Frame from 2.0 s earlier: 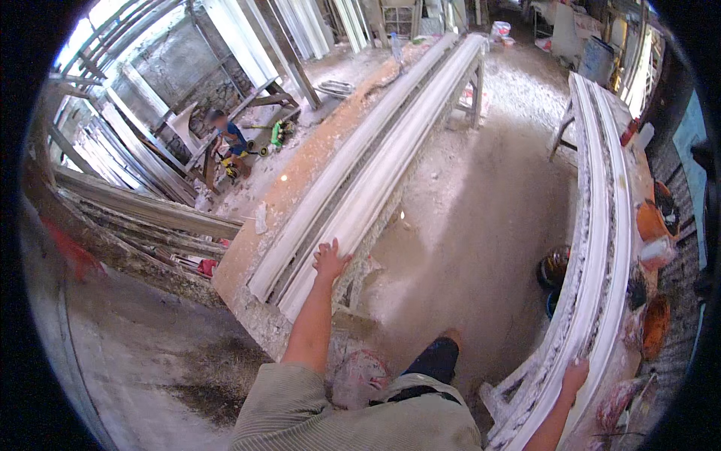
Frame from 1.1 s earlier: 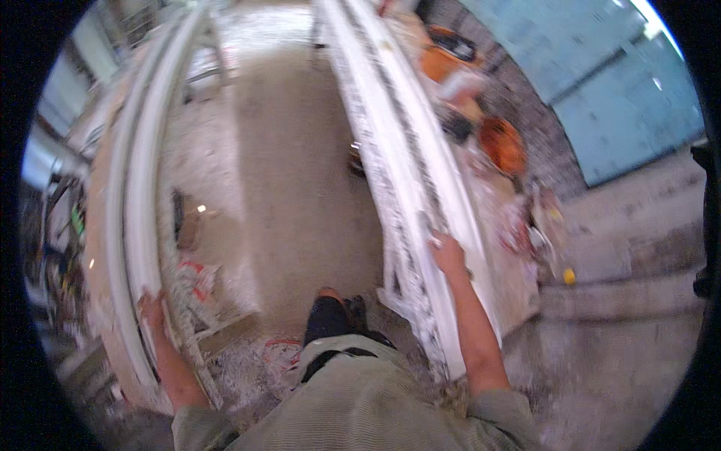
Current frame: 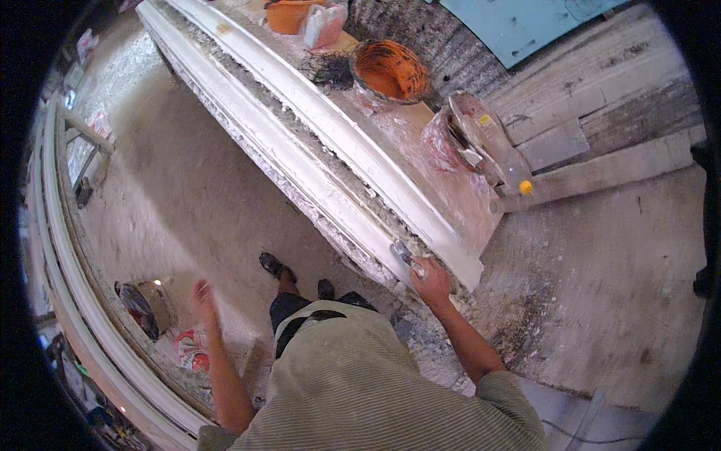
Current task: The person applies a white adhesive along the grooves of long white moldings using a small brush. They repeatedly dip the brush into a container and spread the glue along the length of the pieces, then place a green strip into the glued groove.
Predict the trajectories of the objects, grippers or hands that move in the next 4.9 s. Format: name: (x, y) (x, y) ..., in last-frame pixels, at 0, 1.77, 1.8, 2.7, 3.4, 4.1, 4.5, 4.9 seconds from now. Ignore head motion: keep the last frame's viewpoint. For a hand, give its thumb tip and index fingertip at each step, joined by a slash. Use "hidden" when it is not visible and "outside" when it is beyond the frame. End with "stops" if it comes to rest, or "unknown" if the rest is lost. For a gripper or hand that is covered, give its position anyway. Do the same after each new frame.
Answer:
small metal scraper: (406, 256) (383, 232) (377, 226) (358, 206) (352, 192) (312, 190) (251, 124) (277, 154)
paintbrush with red-tipped handle: hidden (218, 303) (218, 306) (212, 330) (202, 303) (175, 286) (177, 295) (176, 303)
left hand: (207, 286)/(199, 277) (219, 308)/(215, 299) (218, 310)/(213, 300) (209, 333)/(206, 325) (199, 305)/(198, 301) (174, 287)/(175, 285) (175, 297)/(174, 295) (175, 304)/(175, 303)
right hand: (414, 271)/(416, 257) (384, 244)/(384, 238) (382, 241)/(381, 236) (366, 223)/(364, 218) (361, 207)/(360, 200) (321, 206)/(319, 199) (260, 140)/(260, 137) (285, 170)/(284, 164)

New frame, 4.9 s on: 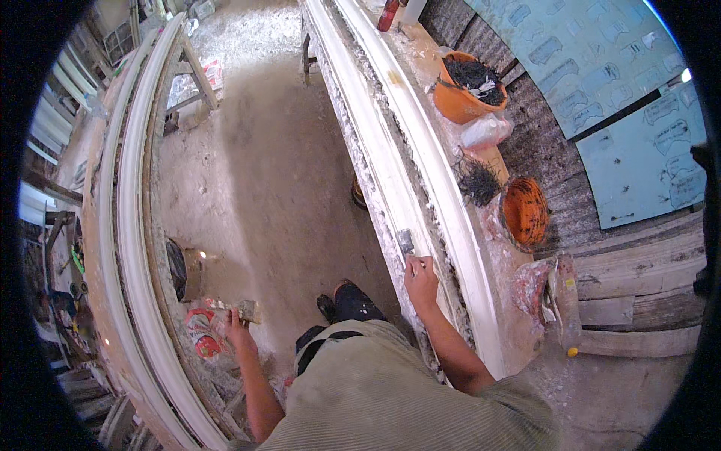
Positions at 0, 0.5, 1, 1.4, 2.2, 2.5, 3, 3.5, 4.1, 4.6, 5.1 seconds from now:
small metal scraper: (407, 245) (369, 145) (354, 104) (339, 63) (325, 25) (315, 11) (309, 10) (323, 54) (367, 142) (447, 327) (401, 190)
paintbrush with red-tipped handle: (233, 309) (235, 241) (215, 227) (197, 173) (191, 123) (193, 83) (211, 62) (258, 64) (323, 115) (323, 179) (324, 188)
left hand: (233, 310)/(231, 307) (232, 242)/(231, 239) (216, 229)/(218, 229) (196, 174)/(197, 176) (187, 121)/(189, 124) (190, 81)/(190, 85) (209, 58)/(209, 63) (257, 61)/(260, 64) (319, 107)/(325, 114) (318, 171)/(326, 176) (319, 182)/(327, 185)
right hand: (408, 264)/(409, 257) (373, 161)/(373, 161) (357, 119)/(357, 118) (338, 73)/(341, 74) (324, 31)/(326, 31) (315, 17)/(316, 18) (307, 16)/(311, 14) (309, 69)/(319, 62) (357, 154)/(370, 152) (447, 336)/(447, 335) (398, 205)/(398, 204)

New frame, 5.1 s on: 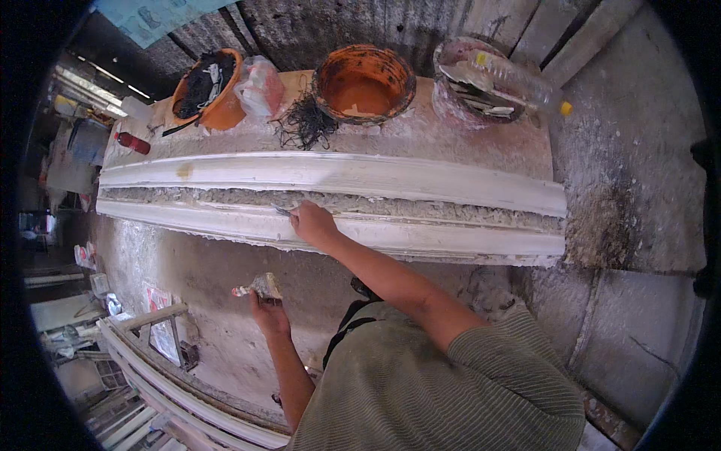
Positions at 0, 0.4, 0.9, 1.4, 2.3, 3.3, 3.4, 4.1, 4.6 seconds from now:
small metal scraper: (285, 212) (448, 231) (399, 220) (406, 222) (433, 217) (346, 220) (354, 220) (287, 213) (221, 208)
paintbrush with red-tipped handle: (258, 288) (257, 333) (244, 324) (256, 300) (253, 293) (260, 348) (256, 348) (226, 339) (201, 304)
left hand: (250, 292)/(257, 281) (249, 339)/(252, 330) (237, 328)/(241, 317) (247, 306)/(253, 295) (245, 297)/(251, 286) (254, 355)/(256, 344) (250, 354)/(252, 343) (220, 345)/(224, 336) (197, 308)/(199, 303)
right hand: (297, 221)/(299, 218) (466, 237)/(458, 228) (417, 231)/(409, 224) (420, 243)/(416, 231) (444, 224)/(444, 215) (368, 222)/(361, 216) (374, 222)/(366, 218) (299, 216)/(298, 211) (230, 206)/(235, 203)

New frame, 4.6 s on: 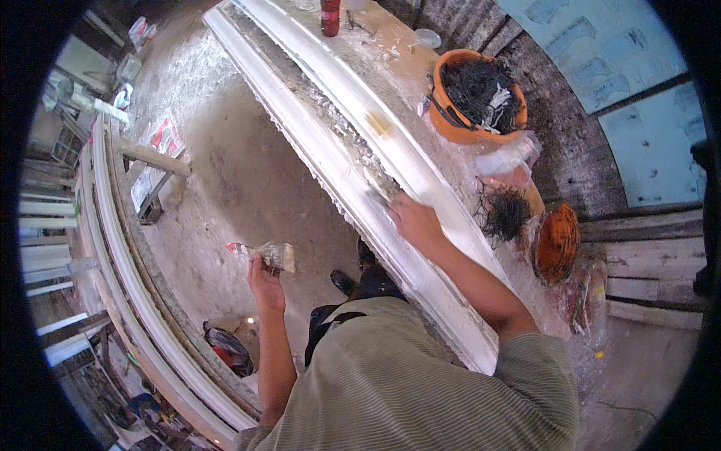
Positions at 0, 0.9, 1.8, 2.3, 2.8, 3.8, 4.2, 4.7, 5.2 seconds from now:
small metal scraper: (381, 200) (365, 180) (346, 165) (346, 160) (330, 136) (343, 114) (362, 131) (405, 170) (439, 195)
paintbrush with red-tipped handle: (265, 254) (338, 211) (283, 183) (294, 191) (279, 194) (247, 206) (255, 201) (307, 237) (332, 276)
left hand: (256, 256)/(260, 249) (334, 200)/(340, 207) (277, 168)/(286, 177) (288, 176)/(296, 184) (270, 181)/(281, 187) (238, 196)/(248, 198) (249, 190)/(258, 194) (303, 225)/(308, 229) (325, 268)/(333, 267)
right hand: (394, 212)/(397, 210) (377, 195)/(376, 190) (362, 186)/(358, 174) (360, 172)/(361, 169) (343, 143)/(344, 144) (344, 120)/(343, 108) (360, 133)/(363, 124) (413, 184)/(418, 174) (445, 212)/(448, 202)

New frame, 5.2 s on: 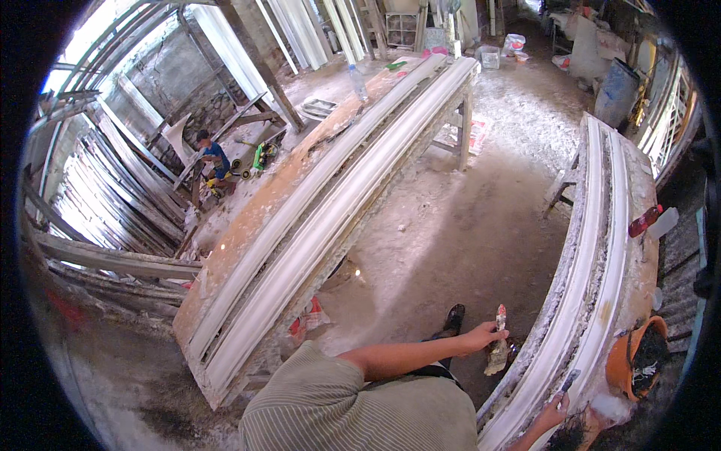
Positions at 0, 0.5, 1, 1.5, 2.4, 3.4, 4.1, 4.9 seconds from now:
small metal scraper: (569, 383) (541, 405) (505, 432) (560, 347) (564, 342) (603, 274) (613, 201) (611, 155)
paintbrush with red-tipped handle: (499, 341) (489, 346) (497, 361) (500, 358) (508, 341) (519, 235) (537, 174) (556, 121)
left hand: (508, 332)/(505, 337) (495, 335)/(494, 341) (506, 352)/(502, 358) (508, 349)/(506, 352) (518, 330)/(515, 333) (520, 223)/(520, 229) (537, 164)/(538, 169) (556, 115)/(557, 119)
right hand: (560, 395)/(565, 393) (531, 415)/(535, 415) (494, 442)/(496, 442) (550, 356)/(545, 360) (557, 350)/(553, 353) (599, 283)/(602, 284) (612, 204)/(612, 210) (611, 154)/(612, 160)

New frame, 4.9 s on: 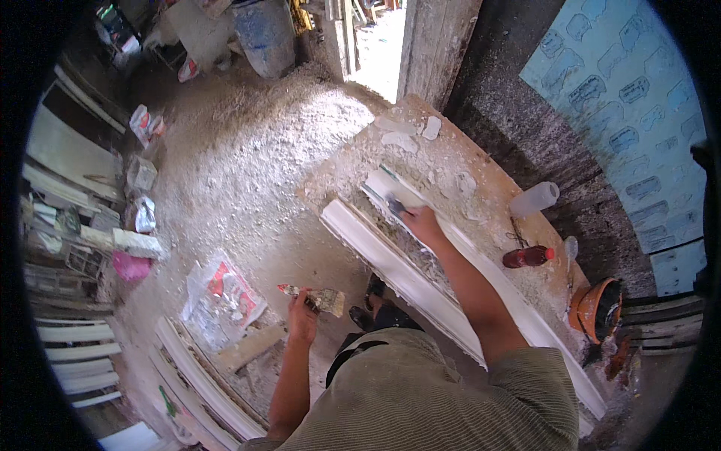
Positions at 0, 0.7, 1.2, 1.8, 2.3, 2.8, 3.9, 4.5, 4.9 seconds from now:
small metal scraper: (398, 207) (374, 201) (385, 179) (380, 167) (383, 174) (382, 174) (388, 177) (370, 189) (314, 162)
paintbrush with red-tipped handle: (314, 298) (310, 253) (295, 210) (294, 209) (304, 213) (301, 215) (317, 213) (308, 219) (322, 186)
left hand: (304, 289)/(308, 288) (300, 243)/(307, 245) (286, 199)/(293, 203) (285, 200)/(291, 202) (295, 203)/(301, 205) (293, 203)/(298, 206) (309, 200)/(315, 202) (301, 206)/(308, 210) (321, 170)/(330, 181)
right hand: (401, 214)/(405, 210) (392, 217)/(390, 210) (400, 184)/(404, 186) (390, 180)/(394, 181) (398, 180)/(401, 183) (396, 180)/(397, 181) (393, 185)/(397, 187) (374, 196)/(377, 195) (321, 193)/(324, 177)

